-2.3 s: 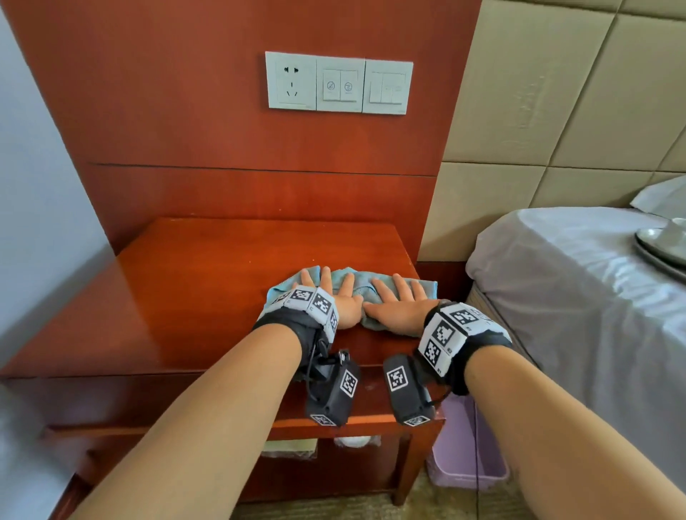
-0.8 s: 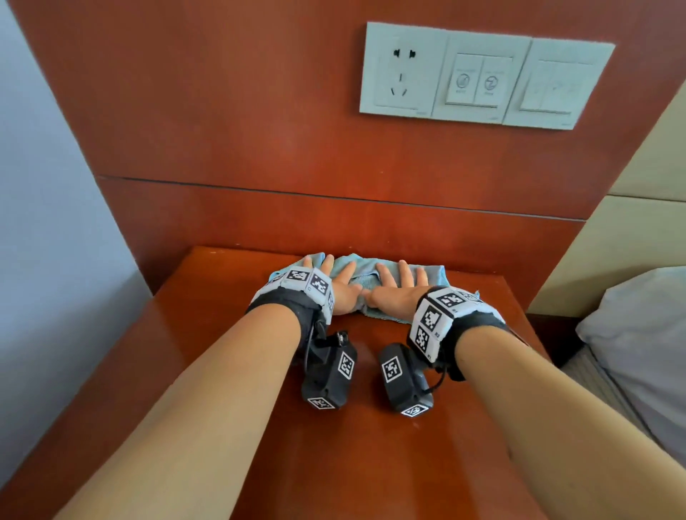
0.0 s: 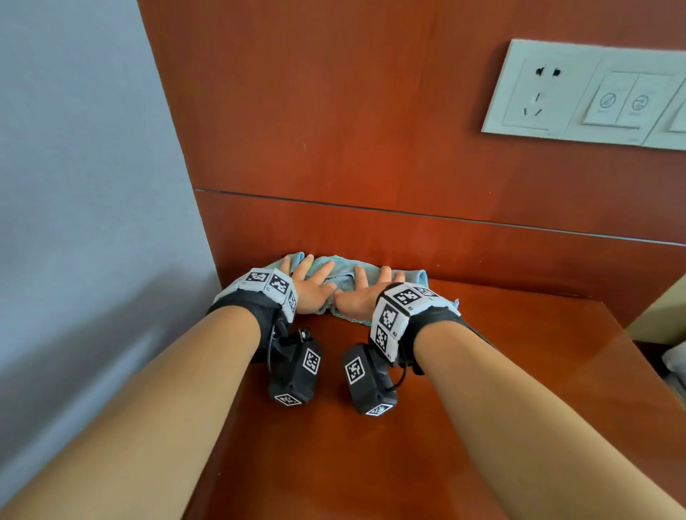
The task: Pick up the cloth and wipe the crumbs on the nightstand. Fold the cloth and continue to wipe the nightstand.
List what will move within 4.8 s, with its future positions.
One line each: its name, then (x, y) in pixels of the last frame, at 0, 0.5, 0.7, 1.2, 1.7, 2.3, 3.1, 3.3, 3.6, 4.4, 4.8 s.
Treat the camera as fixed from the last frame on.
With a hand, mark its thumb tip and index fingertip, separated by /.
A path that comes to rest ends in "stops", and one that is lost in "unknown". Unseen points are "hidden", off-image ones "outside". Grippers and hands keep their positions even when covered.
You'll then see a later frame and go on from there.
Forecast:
light blue cloth: (341, 281) (335, 308) (334, 345) (374, 451) (374, 466) (319, 479) outside outside outside outside outside
left hand: (332, 283)/(327, 263) (328, 315)/(317, 285) (336, 369)/(319, 320) (318, 431)/(319, 448) (324, 423)/(313, 448) (270, 411)/(260, 381) outside/(266, 463) outside/(409, 480) outside/(445, 492) (537, 505)/(500, 478) outside
right hand: (332, 290)/(357, 275) (333, 324)/(350, 294) (345, 361)/(354, 325) (388, 446)/(405, 427) (403, 425)/(434, 456) outside/(288, 420) outside/(227, 491) outside/(383, 510) outside/(420, 512) outside/(488, 470) outside

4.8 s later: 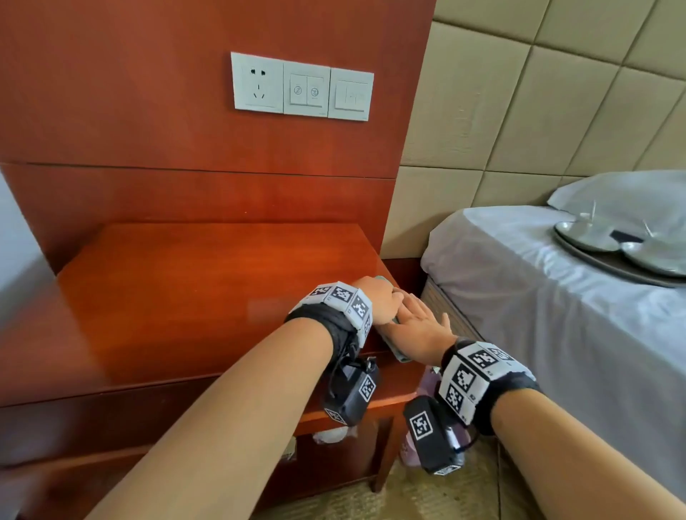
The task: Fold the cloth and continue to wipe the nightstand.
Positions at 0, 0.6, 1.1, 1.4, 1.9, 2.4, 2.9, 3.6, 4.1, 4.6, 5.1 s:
light blue cloth: (392, 324) (370, 280) (360, 248) (360, 248) (347, 243) (312, 248) (220, 239) (151, 236) (139, 274) (170, 292) (231, 246)
left hand: (396, 291)/(386, 294) (363, 250)/(357, 256) (359, 219)/(352, 229) (358, 219)/(351, 231) (342, 218)/(342, 220) (301, 221)/(300, 229) (201, 221)/(202, 228) (135, 230)/(123, 237) (125, 271)/(109, 276) (150, 279)/(129, 284) (218, 238)/(198, 244)
right hand: (372, 312)/(385, 286) (353, 265)/(360, 252) (346, 233)/(353, 223) (343, 234)/(353, 222) (331, 237)/(341, 225) (295, 232)/(303, 221) (215, 232)/(216, 225) (157, 241)/(149, 225) (145, 280)/(133, 264) (173, 294)/(160, 277) (235, 241)/(226, 228)

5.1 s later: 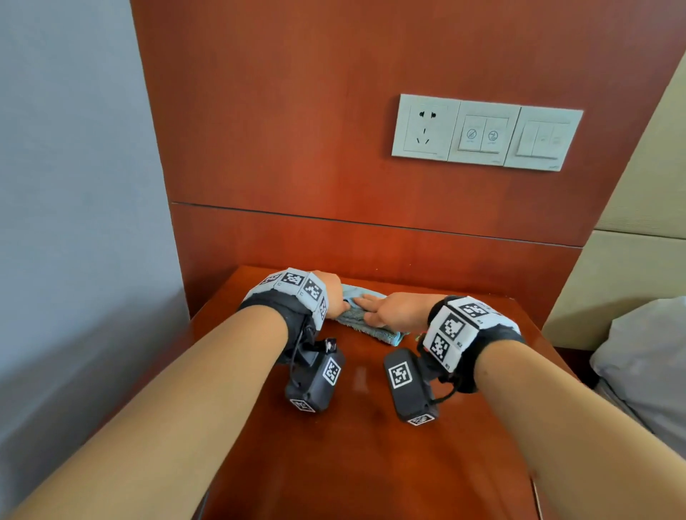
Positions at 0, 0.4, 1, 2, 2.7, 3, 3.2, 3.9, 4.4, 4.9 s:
light blue cloth: (361, 313) (401, 336) (284, 372) outside (569, 476) (563, 418) (544, 383) (486, 304) (449, 312) (478, 350)
left hand: (346, 299)/(326, 305) (385, 325)/(362, 329) (270, 373)/(247, 367) outside/(182, 473) (552, 458)/(512, 429) (546, 403)/(519, 388) (524, 366)/(508, 358) (479, 305)/(464, 297) (424, 305)/(420, 309) (455, 301)/(440, 324)
right hand: (370, 312)/(359, 291) (414, 338)/(397, 312) (286, 402)/(290, 358) outside/(238, 500) (556, 473)/(568, 457) (549, 415)/(550, 399) (534, 376)/(533, 364) (490, 301)/(483, 291) (473, 323)/(456, 303) (501, 335)/(496, 334)

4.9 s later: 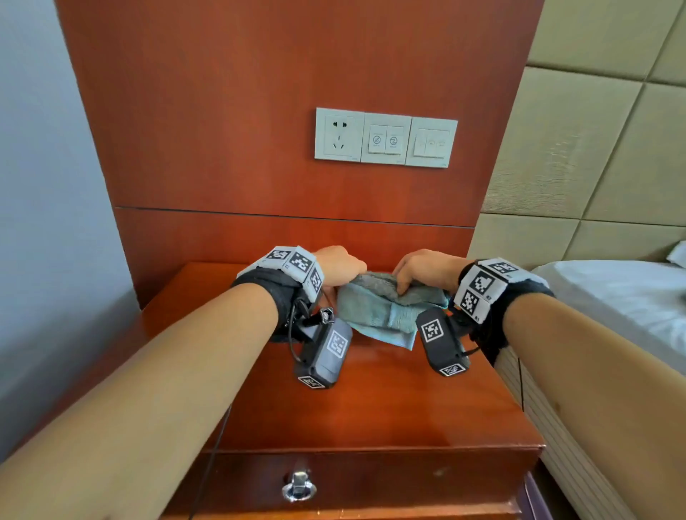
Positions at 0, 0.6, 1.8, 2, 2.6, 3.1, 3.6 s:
light blue cloth: (382, 307) (416, 345) (183, 403) (87, 433) (391, 382) (448, 367) (412, 301)
left hand: (363, 271)/(353, 290) (330, 307)/(315, 322) (108, 355)/(87, 382) (58, 367)/(27, 400) (251, 353)/(230, 350) (309, 324)/(282, 334) (402, 294)/(398, 290)
right hand: (397, 294)/(394, 294) (397, 338)/(391, 301) (159, 395)/(169, 362) (57, 433)/(75, 389) (369, 377)/(378, 342) (433, 360)/(443, 337) (403, 301)/(416, 286)

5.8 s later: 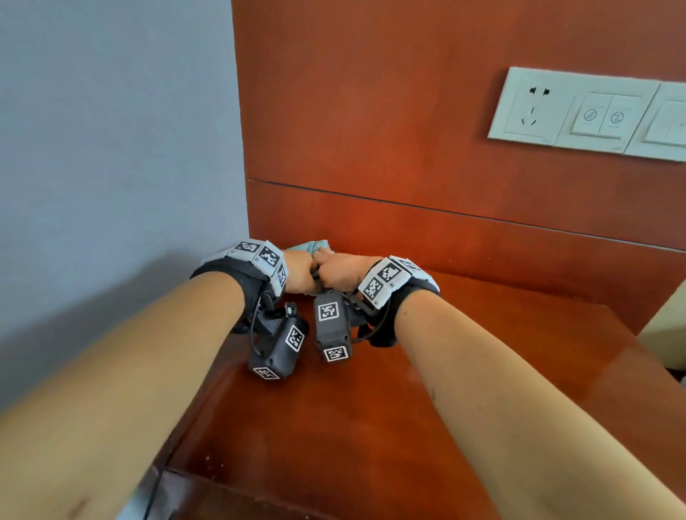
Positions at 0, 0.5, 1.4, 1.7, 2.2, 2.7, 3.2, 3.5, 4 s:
light blue cloth: (313, 264) (266, 346) (442, 486) outside outside (631, 347) (621, 316) (609, 316) outside
left hand: (314, 286)/(310, 278) (268, 387)/(270, 368) (434, 508)/(400, 478) outside outside (642, 364)/(612, 347) (628, 324)/(601, 320) (602, 313)/(588, 311) outside/(672, 416)
right hand: (323, 277)/(322, 273) (267, 364)/(260, 330) (456, 514)/(438, 415) outside outside (638, 350)/(624, 318) (619, 328)/(621, 306) (609, 328)/(614, 306) outside/(673, 397)

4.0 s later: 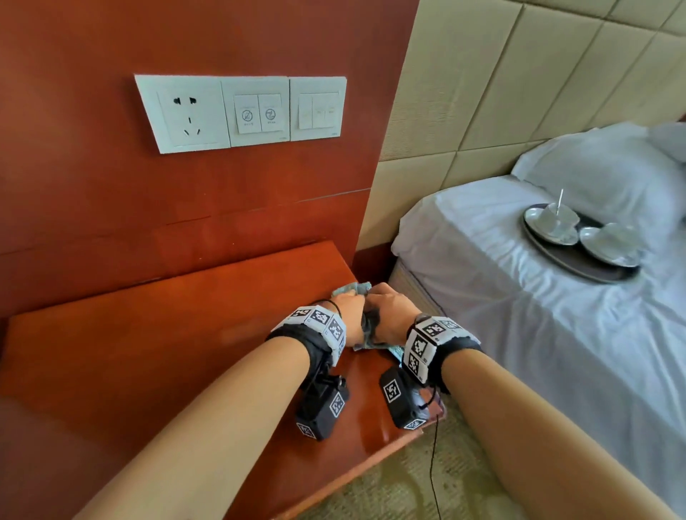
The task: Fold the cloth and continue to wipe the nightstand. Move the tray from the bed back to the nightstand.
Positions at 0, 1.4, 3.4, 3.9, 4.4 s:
light blue cloth: (368, 319) (518, 297) (532, 266) (475, 279) (325, 377)
round brown tray with two cups and saucers: (580, 244) (580, 244) (568, 236) (495, 226) (351, 288)
left hand: (372, 331)/(363, 317) (520, 258)/(489, 242) (543, 238)/(534, 239) (471, 246)/(462, 245) (322, 336)/(295, 332)
right hand: (367, 334)/(359, 310) (519, 276)/(519, 264) (592, 261)/(591, 256) (526, 263)/(519, 257) (397, 339)/(399, 334)

